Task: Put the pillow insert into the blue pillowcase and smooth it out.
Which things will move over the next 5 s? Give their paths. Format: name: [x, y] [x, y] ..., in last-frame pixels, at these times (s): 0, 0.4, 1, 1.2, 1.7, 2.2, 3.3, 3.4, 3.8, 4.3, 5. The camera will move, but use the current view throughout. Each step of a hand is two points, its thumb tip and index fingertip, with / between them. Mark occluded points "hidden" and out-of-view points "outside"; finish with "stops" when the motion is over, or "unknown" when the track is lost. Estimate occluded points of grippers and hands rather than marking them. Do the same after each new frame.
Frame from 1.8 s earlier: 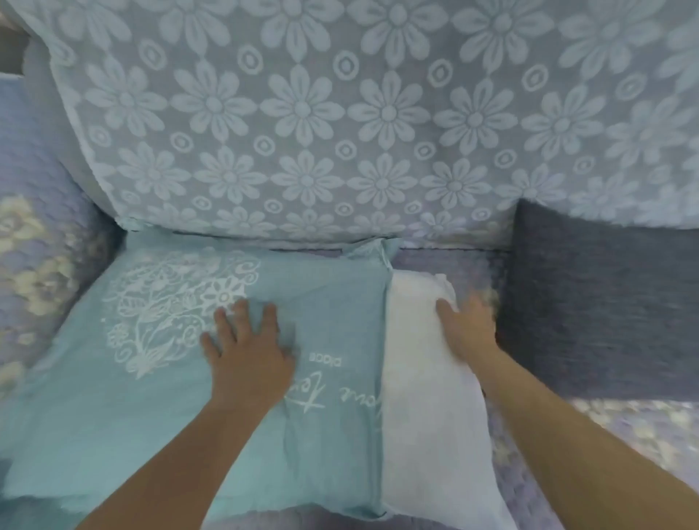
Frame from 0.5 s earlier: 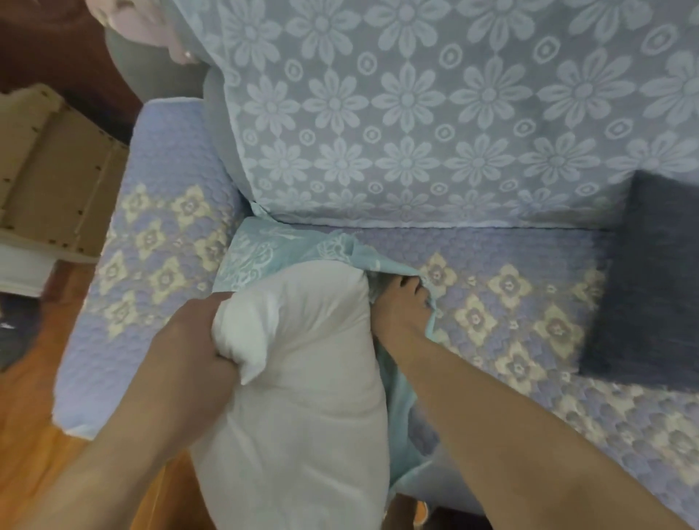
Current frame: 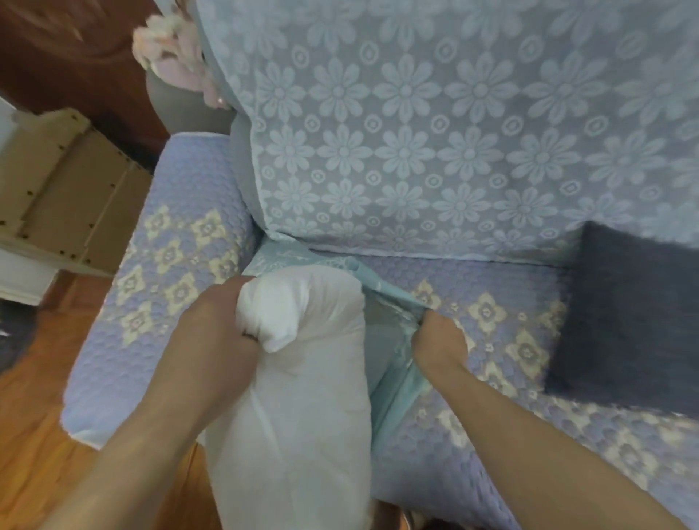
white pillow insert: [297, 399] [239, 479] [212, 493] [234, 470] [283, 501] [455, 493] [424, 488] [419, 492] [430, 517] [421, 489] [413, 440]
light blue printed pillowcase: [382, 339] [401, 379] [384, 393] [400, 405] [384, 256] [443, 245] [553, 303] [540, 313] [489, 290] [514, 237] [494, 251]
left hand: [248, 332]/[270, 279] [157, 299]/[191, 202] [153, 341]/[187, 277] [217, 304]/[255, 245] [374, 456]/[397, 384] outside/[440, 503] [491, 316]/[502, 290] [484, 301]/[492, 269] [480, 356]/[498, 367] [474, 264]/[477, 219] [444, 254]/[435, 195]
right hand: [430, 330]/[425, 330] [445, 323]/[428, 329] [429, 379]/[425, 381] [479, 388]/[459, 371] [451, 292]/[436, 272] [595, 285]/[583, 281] [559, 366]/[543, 334] [519, 379]/[506, 342] [624, 374]/[655, 320] [558, 357]/[562, 278] [586, 366]/[570, 303]

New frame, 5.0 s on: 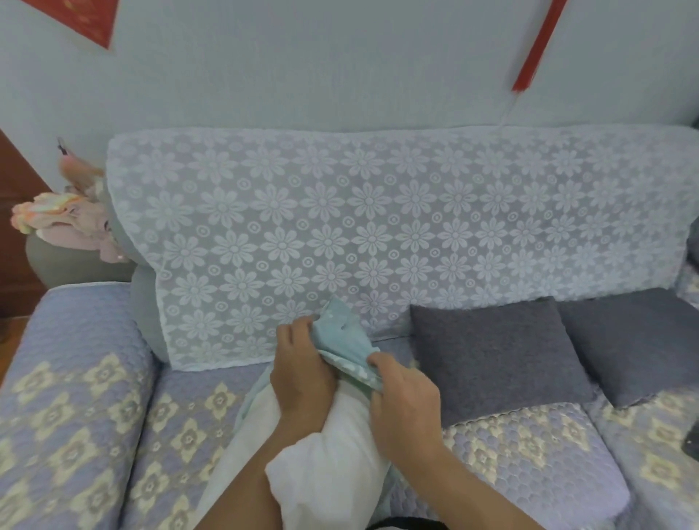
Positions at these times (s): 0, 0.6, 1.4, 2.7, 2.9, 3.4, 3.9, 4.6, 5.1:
white pillow insert: [330, 464] [334, 476] [335, 474] [316, 486] [306, 478] [330, 509] outside outside outside
light blue printed pillowcase: [344, 344] [353, 343] [363, 341] [389, 416] [402, 439] [393, 448] [402, 405] [406, 431] [402, 434]
left hand: [324, 350]/[313, 321] [348, 354]/[341, 352] [347, 369]/[352, 356] [344, 363]/[346, 352] [239, 405]/[267, 398] [332, 438]/[347, 406] [373, 403]/[385, 406] [388, 436]/[418, 424] [388, 442]/[405, 441]
right hand: [386, 385]/[372, 360] [379, 378]/[373, 356] [382, 373]/[375, 378] [370, 388]/[361, 353] [378, 387]/[363, 352] [344, 417]/[343, 362] [351, 472]/[334, 422] [395, 433]/[389, 447] [403, 447]/[424, 455]

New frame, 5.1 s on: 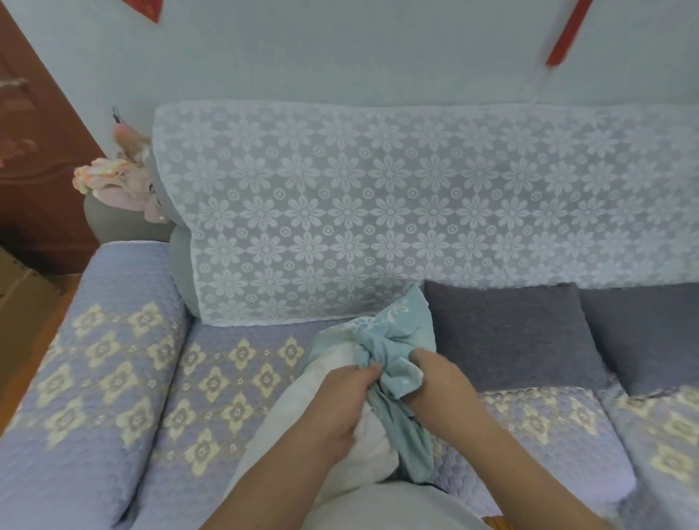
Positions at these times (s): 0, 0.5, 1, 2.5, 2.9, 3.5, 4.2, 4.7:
white pillow insert: [355, 454] [357, 446] [304, 405] [336, 453] [327, 398] [338, 403] [426, 350] [452, 366]
light blue printed pillowcase: [395, 366] [396, 366] [404, 367] [394, 373] [416, 377] [435, 351] [414, 248] [269, 251]
left hand: [382, 370]/[398, 373] [370, 353]/[393, 356] [391, 375]/[393, 386] [387, 363]/[398, 364] [407, 413]/[409, 420] [404, 352]/[397, 344] [385, 336]/[381, 290] [415, 334]/[380, 307]
right hand: [395, 378]/[413, 384] [409, 363]/[410, 398] [388, 375]/[397, 384] [395, 355]/[410, 390] [450, 343]/[441, 343] [478, 257]/[467, 262] [468, 295]/[454, 289] [400, 260]/[386, 256]

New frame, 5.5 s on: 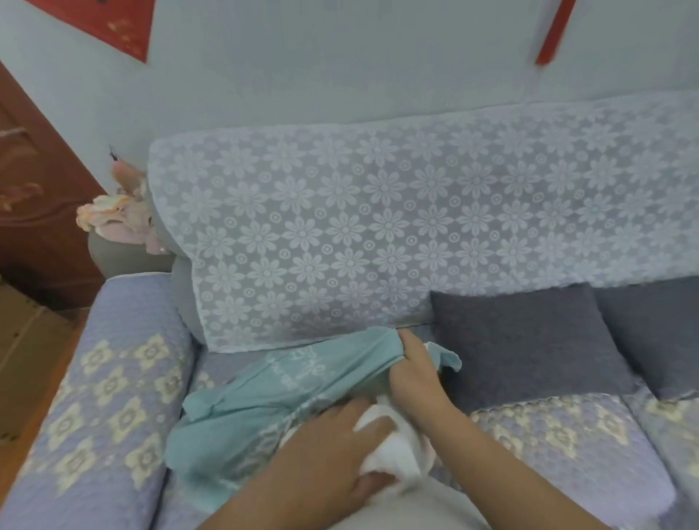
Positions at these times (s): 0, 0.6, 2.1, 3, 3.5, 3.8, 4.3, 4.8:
white pillow insert: [388, 448] [345, 464] [355, 452] [354, 455] [363, 454] [361, 455] [358, 452] [361, 449]
light blue printed pillowcase: [278, 399] [246, 424] [239, 403] [223, 419] [242, 418] [238, 418] [229, 407] [243, 407]
left hand: [397, 476]/[397, 416] [340, 385]/[339, 356] [342, 375]/[344, 364] [355, 370]/[363, 378] [364, 370]/[345, 380] [363, 371]/[356, 385] [354, 370]/[366, 377] [373, 389]/[358, 377]
right hand: [386, 356]/[375, 346] [369, 380]/[364, 375] [369, 382]/[358, 385] [359, 379]/[355, 378] [366, 369]/[362, 358] [367, 363]/[359, 353] [372, 390]/[354, 357] [372, 379]/[359, 351]

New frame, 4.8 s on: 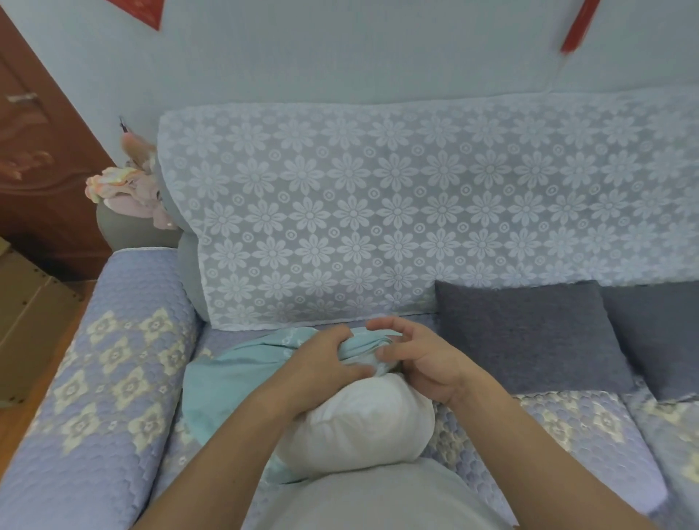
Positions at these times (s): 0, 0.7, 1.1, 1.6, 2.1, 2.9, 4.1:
white pillow insert: [360, 424] [366, 426] [362, 423] [379, 418] [361, 430] [372, 441] [366, 462]
light blue printed pillowcase: [246, 377] [256, 378] [241, 372] [268, 360] [259, 379] [252, 386] [268, 395]
left hand: [375, 367]/[361, 355] [349, 351]/[355, 346] [356, 362]/[356, 352] [375, 419]/[367, 401] [349, 371]/[362, 365] [360, 420]/[351, 410] [337, 385]/[353, 386]
right hand: [375, 357]/[363, 330] [377, 353]/[358, 342] [366, 365]/[339, 360] [361, 345]/[346, 358] [357, 347]/[340, 340] [352, 387]/[334, 343] [350, 396]/[344, 388]

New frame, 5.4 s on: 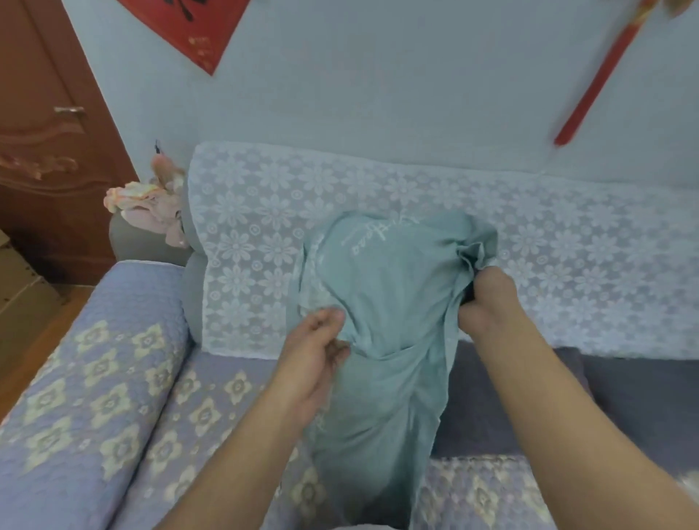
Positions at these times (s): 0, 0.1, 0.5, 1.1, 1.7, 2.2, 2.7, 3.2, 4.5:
white pillow insert: hidden hidden [394, 400] [432, 418] hidden hidden hidden hidden hidden
light blue printed pillowcase: [382, 350] [384, 359] [448, 422] [450, 402] [385, 416] [387, 428] [378, 436] [375, 443] [369, 399]
left hand: [345, 317]/[347, 312] [352, 336]/[355, 331] [383, 430]/[374, 431] [408, 484]/[409, 480] [394, 483]/[395, 486] [369, 454]/[349, 450] [316, 408]/[348, 399] [322, 421]/[337, 413] [354, 324]/[344, 325]
right hand: [459, 260]/[447, 252] [450, 298]/[439, 296] [559, 407]/[542, 424] [439, 444]/[450, 402] [392, 491]/[372, 464] [420, 462]/[436, 478] [454, 475]/[458, 488] [417, 497]/[423, 458] [437, 412]/[439, 424]

